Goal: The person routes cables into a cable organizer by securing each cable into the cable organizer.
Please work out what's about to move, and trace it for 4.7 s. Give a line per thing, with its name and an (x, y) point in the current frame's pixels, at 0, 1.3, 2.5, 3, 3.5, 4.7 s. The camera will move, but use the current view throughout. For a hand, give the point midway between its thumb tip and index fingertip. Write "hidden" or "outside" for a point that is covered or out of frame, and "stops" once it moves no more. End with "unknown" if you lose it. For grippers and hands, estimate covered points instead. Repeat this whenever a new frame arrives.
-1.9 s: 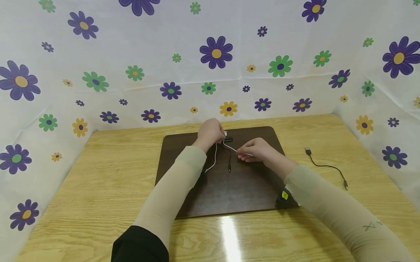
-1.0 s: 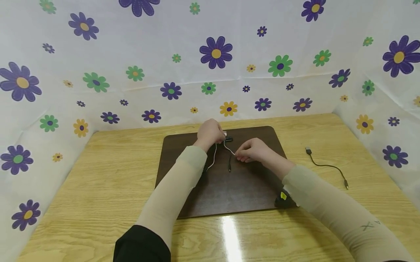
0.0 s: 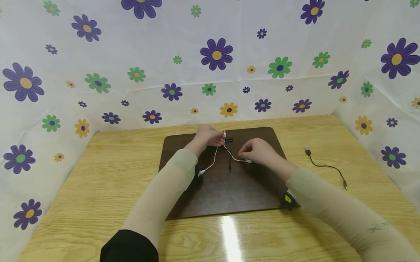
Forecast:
left hand: (217, 136) (239, 150) (261, 160) (269, 163) (274, 167) (285, 166)
right hand: (231, 154) (249, 152) (271, 159) (280, 161) (286, 165) (305, 170)

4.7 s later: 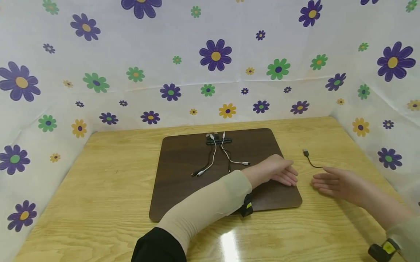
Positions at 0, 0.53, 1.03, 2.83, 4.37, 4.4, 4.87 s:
black USB cable: (320, 167) (320, 167) (320, 167) (330, 168) (331, 170) (331, 170) (332, 173)
left hand: (284, 167) (286, 164) (290, 161) (297, 154) (300, 162) stops
right hand: (304, 171) (317, 168) (329, 167) unknown

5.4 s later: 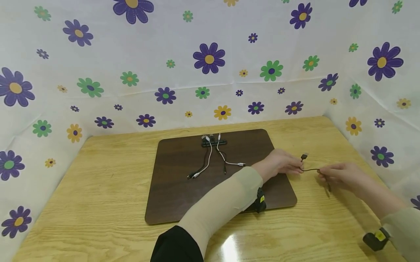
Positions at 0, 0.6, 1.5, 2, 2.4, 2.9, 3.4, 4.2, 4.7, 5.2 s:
black USB cable: (313, 170) (308, 165) (300, 164) (297, 163) (295, 163) (292, 162) (288, 162) (279, 159) (275, 157) (270, 156)
left hand: (291, 161) (284, 157) (276, 154) (273, 153) (272, 153) (269, 152) (264, 151) (257, 147) (253, 146) (248, 144)
right hand: (304, 169) (301, 167) (295, 166) (292, 166) (291, 165) (288, 166) (283, 165) (274, 163) (269, 163) (265, 161)

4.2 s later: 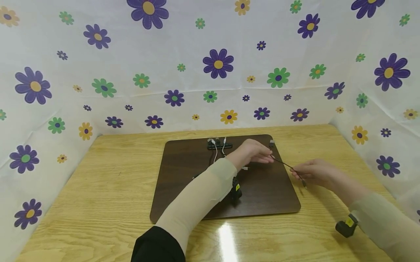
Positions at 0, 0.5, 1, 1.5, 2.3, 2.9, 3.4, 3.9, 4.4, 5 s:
black USB cable: (284, 164) (280, 162) (275, 161) (268, 159) (257, 157) (250, 155) (245, 153) (241, 152) stops
left hand: (262, 152) (258, 150) (254, 148) (247, 146) (237, 146) (230, 145) (226, 143) (222, 144) stops
right hand: (279, 168) (274, 167) (270, 166) (264, 163) (255, 161) (247, 158) (244, 156) (240, 155) stops

